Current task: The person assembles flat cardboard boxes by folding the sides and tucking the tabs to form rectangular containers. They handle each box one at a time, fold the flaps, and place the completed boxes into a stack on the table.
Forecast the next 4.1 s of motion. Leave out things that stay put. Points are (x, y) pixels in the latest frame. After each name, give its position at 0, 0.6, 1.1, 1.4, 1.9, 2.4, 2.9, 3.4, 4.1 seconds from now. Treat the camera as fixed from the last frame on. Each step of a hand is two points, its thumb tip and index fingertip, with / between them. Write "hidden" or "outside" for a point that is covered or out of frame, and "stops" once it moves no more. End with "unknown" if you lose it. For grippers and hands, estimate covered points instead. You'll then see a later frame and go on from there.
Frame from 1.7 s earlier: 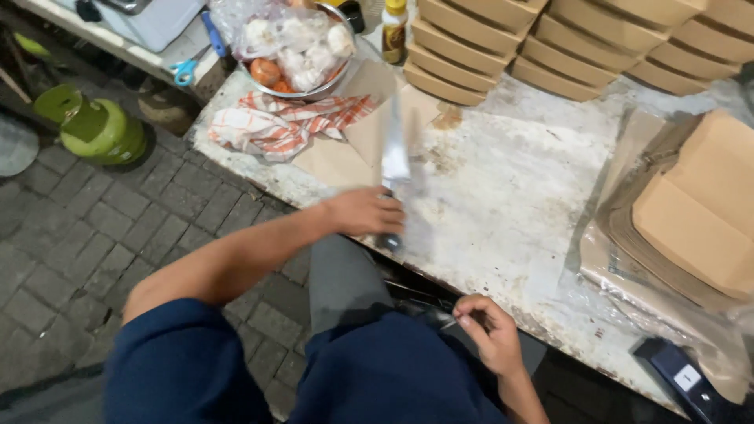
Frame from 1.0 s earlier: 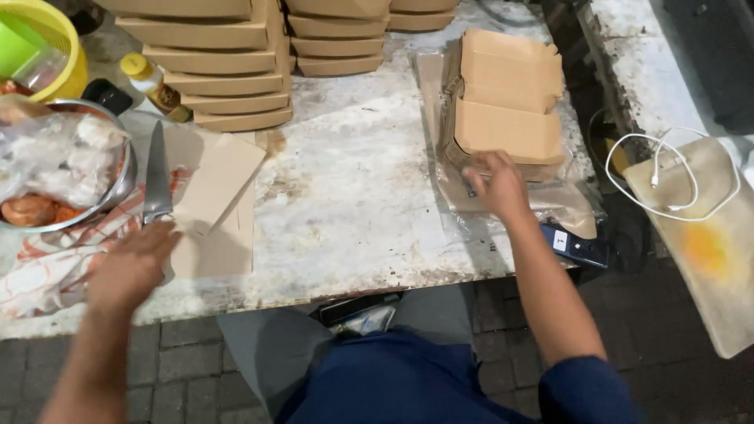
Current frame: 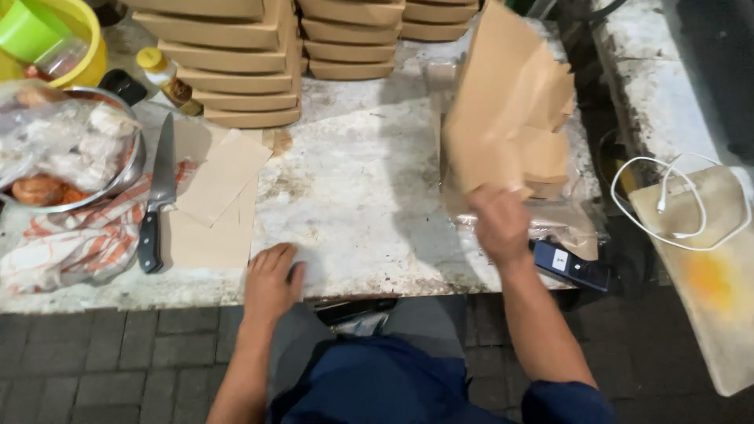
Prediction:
brown cardboard clamshell box: (497, 104) (371, 220) (337, 211) (301, 227) (312, 210) stops
left hand: (302, 265)/(296, 250) (314, 284)/(311, 274) (299, 296)/(301, 297) (244, 260)/(230, 239) (290, 292)/(298, 285) (363, 285)/(364, 282) (346, 282)/(351, 281) (346, 281)/(350, 281) (348, 278)/(351, 275)
right hand: (481, 200)/(466, 201) (482, 249)/(471, 254) (433, 218)/(443, 196) (416, 241)/(426, 222) (388, 257)/(389, 253) (372, 268)/(372, 276) (358, 281)/(360, 282) stops

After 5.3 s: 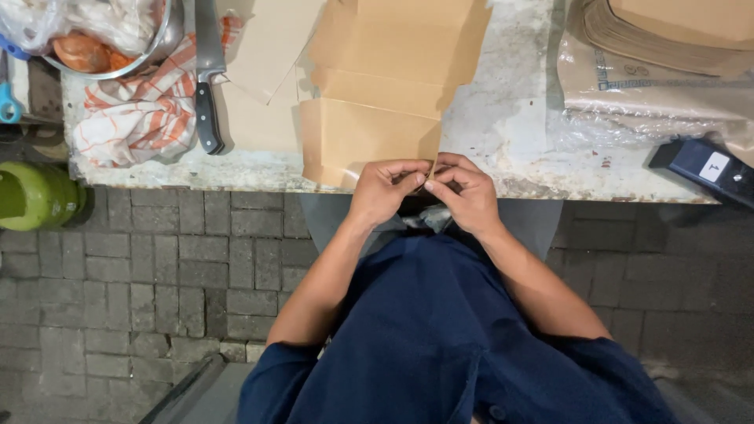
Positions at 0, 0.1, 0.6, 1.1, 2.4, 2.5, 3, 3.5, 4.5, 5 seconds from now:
brown cardboard clamshell box: (384, 82) (385, 80) (422, 74) (430, 57) (463, 59) (465, 58) (484, 57) (483, 50) (426, 92) (440, 73)
left hand: (423, 176)/(428, 163) (426, 176)/(432, 159) (390, 161)/(391, 149) (404, 152)/(408, 140) (434, 168)/(430, 163) (436, 167)/(430, 162) (440, 162)/(435, 159) (429, 132)/(413, 131) (484, 139)/(473, 117) (427, 114)/(432, 109)
right hand: (427, 182)/(434, 183) (427, 184)/(435, 181) (453, 167)/(476, 157) (452, 169)/(463, 145) (444, 166)/(444, 158) (441, 168)/(441, 162) (444, 174)/(438, 155) (449, 175)/(457, 140) (502, 126)/(503, 101) (475, 131)/(471, 125)

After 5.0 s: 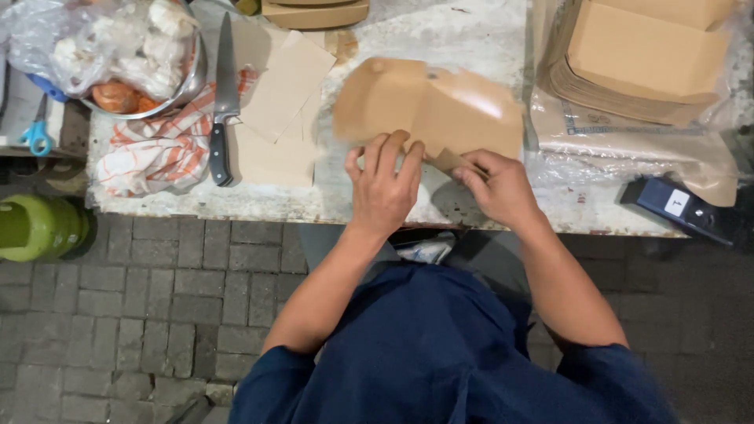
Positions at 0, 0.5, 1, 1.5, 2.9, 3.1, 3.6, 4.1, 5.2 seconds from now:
brown cardboard clamshell box: (426, 118) (428, 134) (463, 134) (465, 142) (443, 170) (407, 144) (395, 141) (376, 150) (390, 178)
left hand: (415, 150)/(420, 146) (423, 160)/(419, 149) (444, 195)/(457, 188) (440, 207)/(456, 196) (435, 182)/(429, 140) (369, 150)/(338, 118) (345, 115)/(316, 102) (433, 170)/(427, 159) (429, 181)/(428, 182)
right hand: (459, 167)/(456, 163) (461, 172)/(458, 170) (463, 185)/(462, 180) (465, 186)/(471, 166) (444, 191)/(442, 173) (489, 164)/(504, 142) (474, 161)/(488, 141) (422, 206)/(432, 179) (449, 179)/(438, 178)

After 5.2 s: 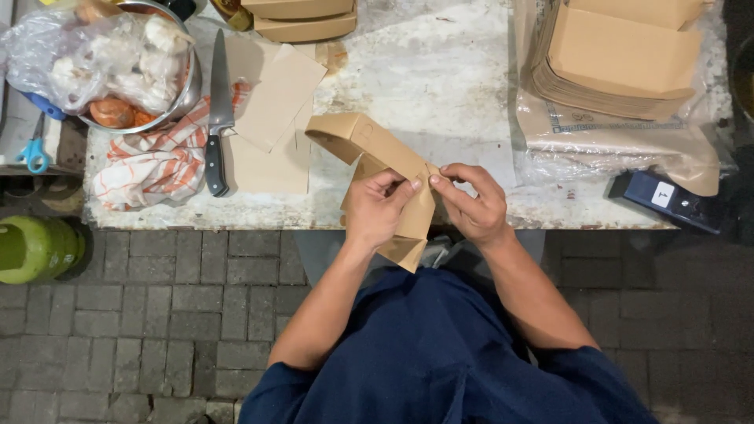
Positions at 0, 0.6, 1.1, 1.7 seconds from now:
brown cardboard clamshell box: (383, 179) (367, 178) (359, 163) (368, 169)
left hand: (420, 180)/(420, 182) (410, 176)/(410, 176) (391, 177)/(377, 155) (398, 182)/(399, 169)
right hand: (440, 177)/(429, 177) (429, 200)/(431, 171) (428, 217)/(434, 206) (435, 196)/(447, 197)

